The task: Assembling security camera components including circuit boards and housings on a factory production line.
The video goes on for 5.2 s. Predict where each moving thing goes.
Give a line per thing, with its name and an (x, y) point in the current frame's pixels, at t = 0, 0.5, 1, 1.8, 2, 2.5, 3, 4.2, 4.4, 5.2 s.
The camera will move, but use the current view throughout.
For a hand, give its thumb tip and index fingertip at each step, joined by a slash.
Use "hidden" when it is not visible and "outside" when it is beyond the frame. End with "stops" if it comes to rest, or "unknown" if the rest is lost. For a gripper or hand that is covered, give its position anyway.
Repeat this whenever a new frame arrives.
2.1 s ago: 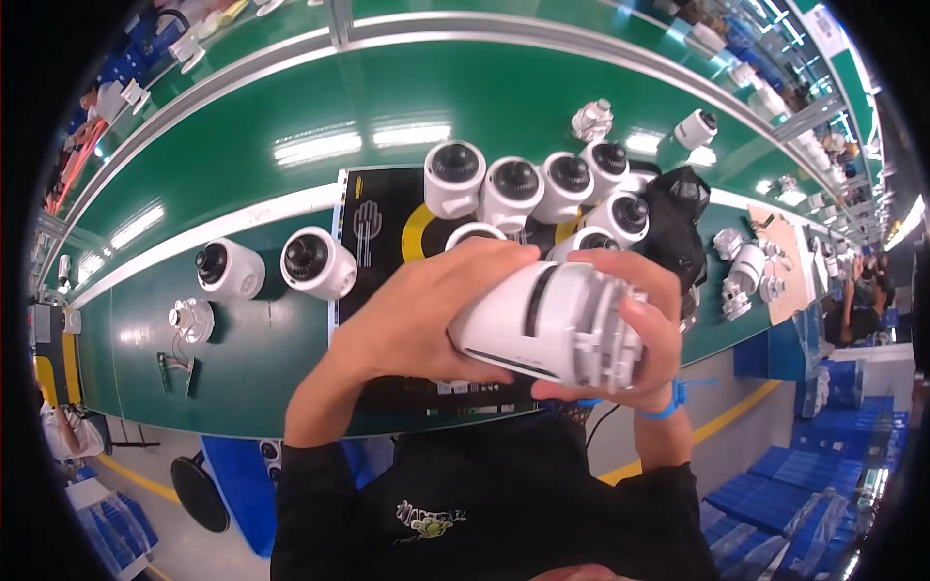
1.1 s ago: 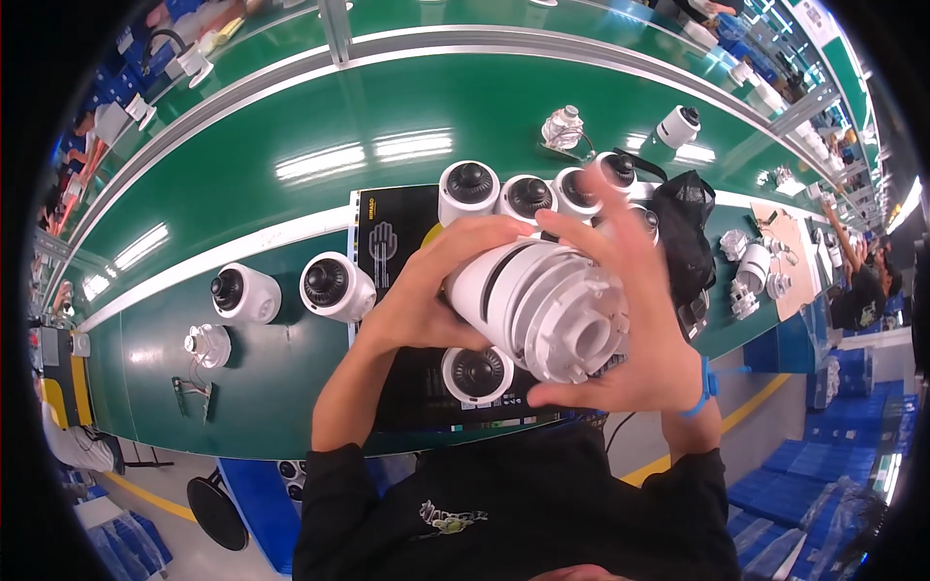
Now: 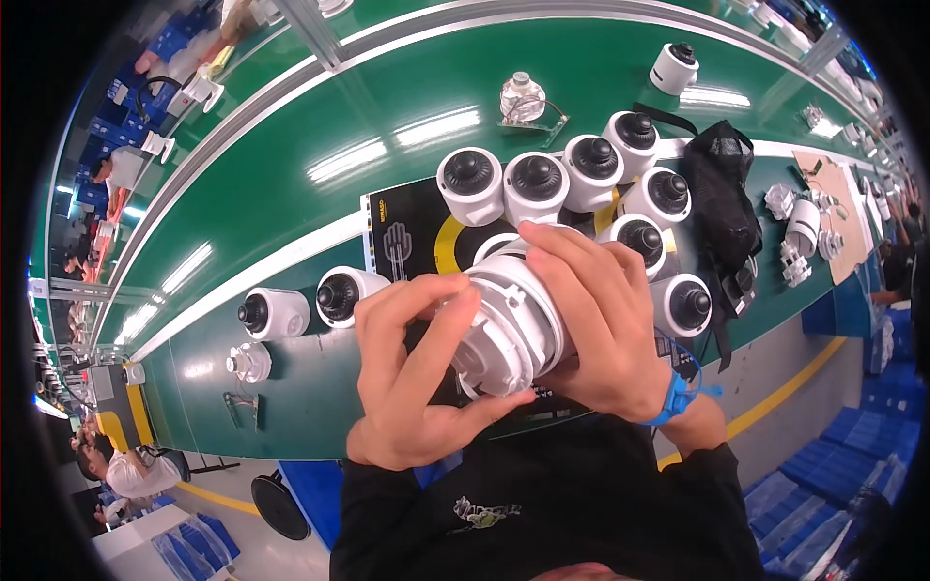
white camera housing with fitted base: (511, 320) (505, 315) (492, 318) (517, 271) (512, 277) (516, 302) (519, 285) (462, 253) (411, 168) (363, 110)
left hand: (531, 391)/(469, 289) (517, 375)/(491, 273) (511, 372)/(510, 291) (510, 412)/(432, 186) (517, 356)/(469, 201) (518, 346)/(483, 222) (519, 300)/(465, 235) (509, 300)/(409, 215) (446, 173)/(374, 107) (322, 115)/(296, 118)
right hand: (517, 341)/(539, 253) (515, 357)/(524, 249) (516, 354)/(508, 253) (510, 385)/(496, 223) (551, 407)/(512, 192) (586, 261)/(506, 213) (530, 368)/(555, 215) (511, 369)/(534, 192) (615, 387)/(662, 293) (637, 402)/(649, 383)

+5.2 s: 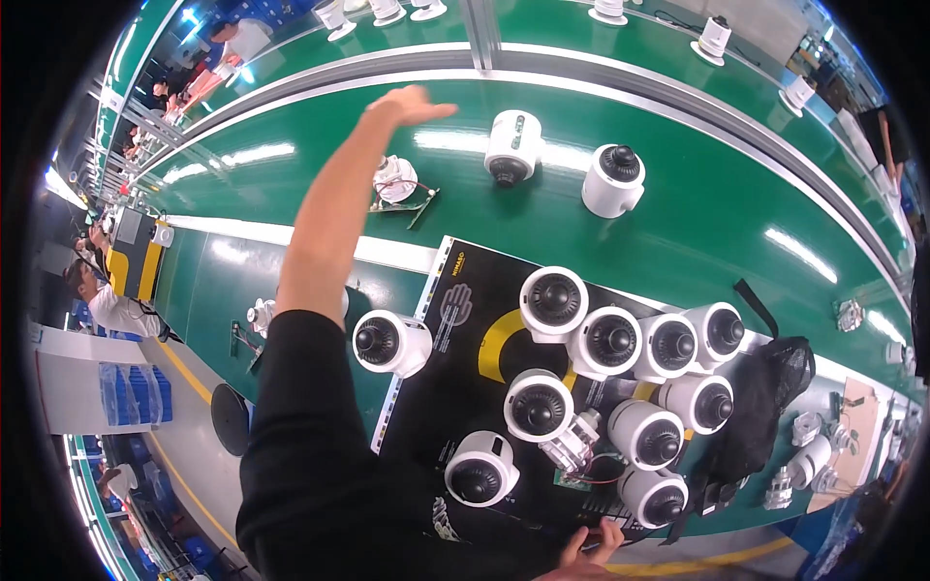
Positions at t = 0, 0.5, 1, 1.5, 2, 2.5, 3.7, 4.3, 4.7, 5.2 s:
white motor base with wired circuit boards: (394, 180) (372, 188) (453, 310) (480, 310) (480, 310) (480, 310) (449, 322) (445, 359) (445, 367) (439, 367)
white camera housing with black dome: (613, 180) (613, 180) (613, 180) (613, 180) (365, 93) (268, 227) (453, 252) (463, 276) (467, 288) (468, 285)
left hand: (454, 121)/(428, 104) (400, 190)/(381, 171) (469, 323)/(481, 290) (536, 191)/(516, 148) (314, 133)/(343, 72) (240, 289)/(214, 261) (395, 303)/(310, 239) (405, 304)/(342, 260) (420, 303)/(353, 264) (418, 299)/(360, 269)
right hand: (580, 531)/(600, 522) (584, 527)/(599, 520) (588, 522)/(600, 516) (581, 521)/(592, 516) (598, 579)/(627, 571) (431, 251)/(408, 242) (527, 355)/(526, 338) (528, 369)/(540, 361) (533, 341)/(542, 340) (522, 352)/(531, 350)

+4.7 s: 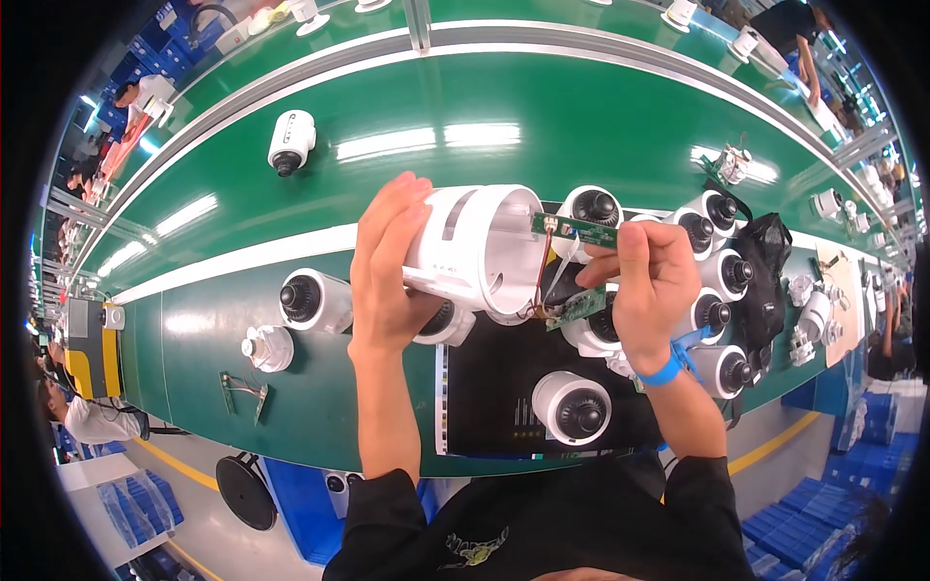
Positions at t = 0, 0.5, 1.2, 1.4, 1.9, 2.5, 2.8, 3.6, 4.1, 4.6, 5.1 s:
white motor base with wired circuit boards: (526, 302) (521, 304) (511, 303) (516, 305) (548, 298) (565, 320) (556, 326) (585, 319) (592, 337) (616, 323) (606, 299)
white camera housing with black dome: (472, 250) (473, 247) (472, 244) (471, 245) (494, 264) (488, 273) (476, 263) (496, 269) (502, 265) (513, 283) (511, 276)
left hand: (468, 252)/(421, 201) (466, 247)/(431, 204) (452, 246)/(433, 208) (451, 244)/(432, 208) (471, 263)/(465, 227) (472, 277)/(457, 232) (461, 274)/(438, 222) (470, 281)/(464, 224) (468, 279)/(476, 227) (452, 255)/(449, 210) (480, 273)/(476, 220)
right hand: (623, 231)/(622, 233) (615, 245)/(616, 245) (607, 243)/(612, 243) (599, 245)/(604, 242) (566, 260)/(553, 206) (535, 275)/(522, 239) (615, 268)/(598, 259) (633, 272)/(609, 273) (623, 297)/(600, 297) (611, 368)/(606, 350) (620, 326)/(612, 310)

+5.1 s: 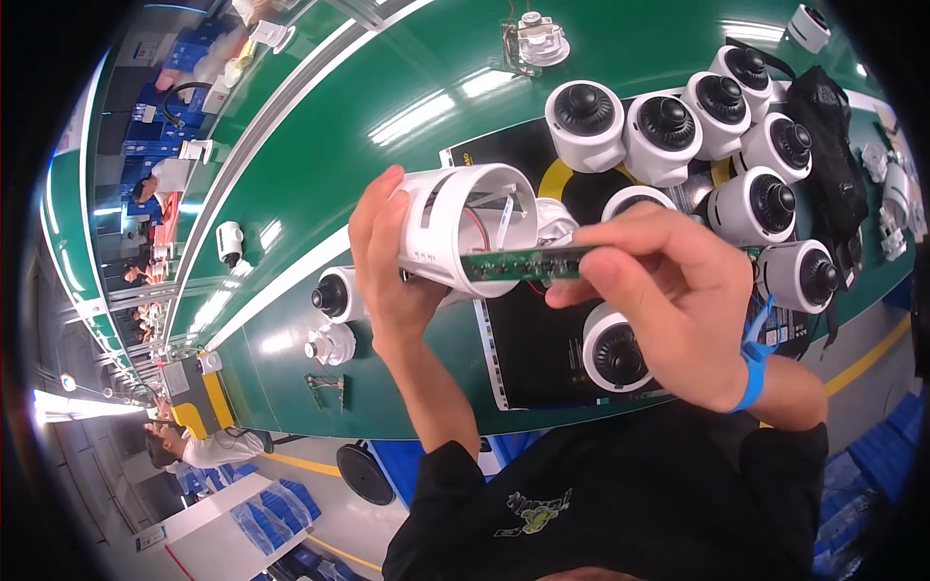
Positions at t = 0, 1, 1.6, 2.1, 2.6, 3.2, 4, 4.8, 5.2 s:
white motor base with wired circuit boards: (546, 232) (563, 223) (572, 249) (573, 243) (559, 237) (541, 261) (533, 163) (758, 246) (852, 295)
white camera housing with black dome: (462, 229) (483, 210) (489, 213) (480, 216) (449, 208) (403, 204) (477, 216) (682, 232) (786, 268)
white motor base with wired circuit boards: (539, 41) (539, 41) (539, 41) (539, 41) (539, 41) (539, 41) (539, 41) (539, 41) (308, 161)
left hand: (461, 227)/(401, 188) (462, 225)/(446, 177) (463, 233)/(451, 180) (470, 233)/(436, 179) (460, 227)/(395, 168) (425, 222)/(325, 187) (527, 266)/(456, 160) (355, 151)/(356, 100) (340, 162)/(337, 164)
right hand: (588, 261)/(573, 241) (590, 246)/(571, 233) (575, 258)/(523, 148) (512, 263)/(490, 144) (485, 226)/(412, 112) (579, 318)/(516, 202) (564, 227)/(472, 219) (711, 334)/(707, 99) (826, 267)/(829, 159)

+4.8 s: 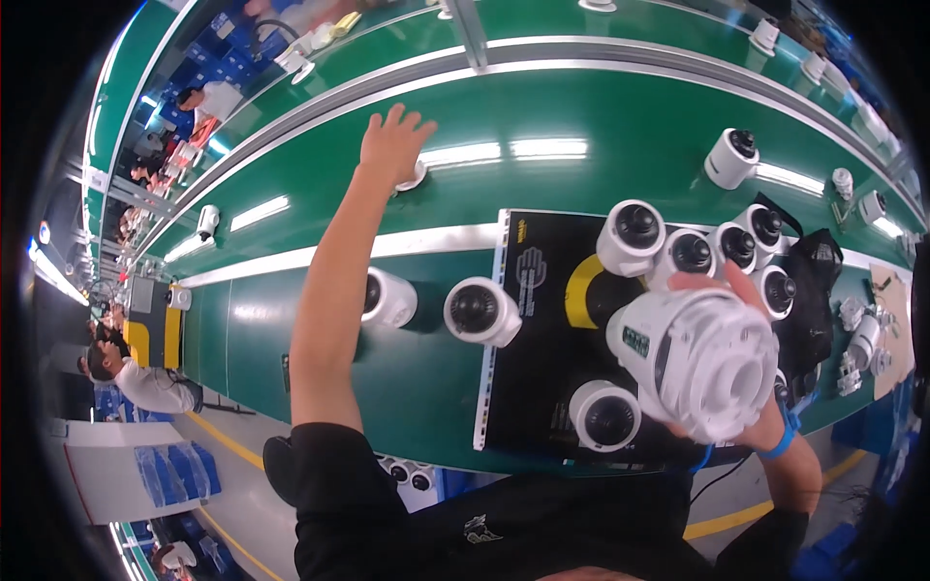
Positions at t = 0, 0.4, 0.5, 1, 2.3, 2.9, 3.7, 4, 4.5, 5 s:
white motor base with wired circuit boards: (719, 370) (783, 418) (789, 418) (726, 387) (710, 371) (669, 355) (707, 392) (716, 394) (697, 399) (686, 376)
white camera housing with black dome: (668, 349) (734, 399) (739, 398) (686, 374) (655, 348) (621, 336) (647, 374) (640, 365) (635, 363) (624, 353)
white motor base with wired circuit boards: (408, 173) (380, 179) (393, 173) (560, 293) (565, 300) stops
left hand: (406, 175)/(426, 129) (384, 176)/(380, 176) (391, 174)/(391, 173) (567, 300)/(569, 289) (629, 384)/(682, 305) (639, 399)/(674, 293) (648, 438)/(701, 321) (638, 418)/(696, 322) (648, 425)/(697, 324) (637, 411)/(689, 314)
right hand: (668, 425)/(719, 260) (767, 393)/(794, 317) (758, 423)/(790, 315) (676, 448)/(753, 326) (663, 440)/(728, 327) (658, 425)/(735, 310) (660, 467)/(759, 312) (686, 457)/(761, 332) (660, 469)/(760, 345) (649, 463)/(742, 316)

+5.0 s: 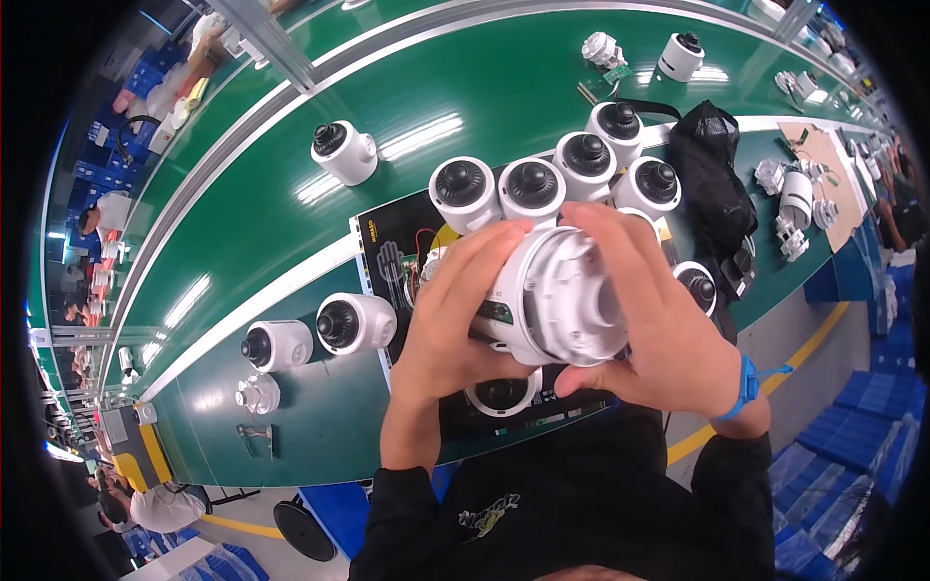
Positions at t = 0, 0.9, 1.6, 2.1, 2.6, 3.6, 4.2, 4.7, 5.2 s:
white motor base with wired circuit boards: (581, 298) (533, 330) (359, 120) (336, 147) stops
white camera housing with black dome: (520, 298) (536, 317) (335, 136) (315, 161) stops
white camera housing with black dome: (343, 153) (343, 153) (343, 153) (343, 153) (139, 211) (209, 495) outside (229, 539) (189, 475)
white motor base with wired circuit boards: (602, 51) (602, 51) (602, 51) (602, 51) (602, 51) (408, 2) (324, 392) stops
white camera housing with black dome: (680, 57) (680, 57) (680, 57) (680, 57) (680, 57) (680, 57) (680, 57) (680, 57) (507, 74)
left hand: (537, 351)/(526, 232) (595, 397)/(556, 250) (377, 119)/(366, 93) (342, 144)/(325, 104) (153, 228)/(164, 212) (201, 534)/(146, 456) outside (223, 580)/(182, 560) (173, 552)/(135, 469)
right hand: (553, 403)/(580, 208) (538, 363)/(573, 251) (655, 390)/(691, 306) (787, 373)/(794, 320) (691, 29)/(679, 11) (435, 8)/outside (329, 386)/(318, 378) (334, 408)/(297, 394) (496, 84)/(527, 38)

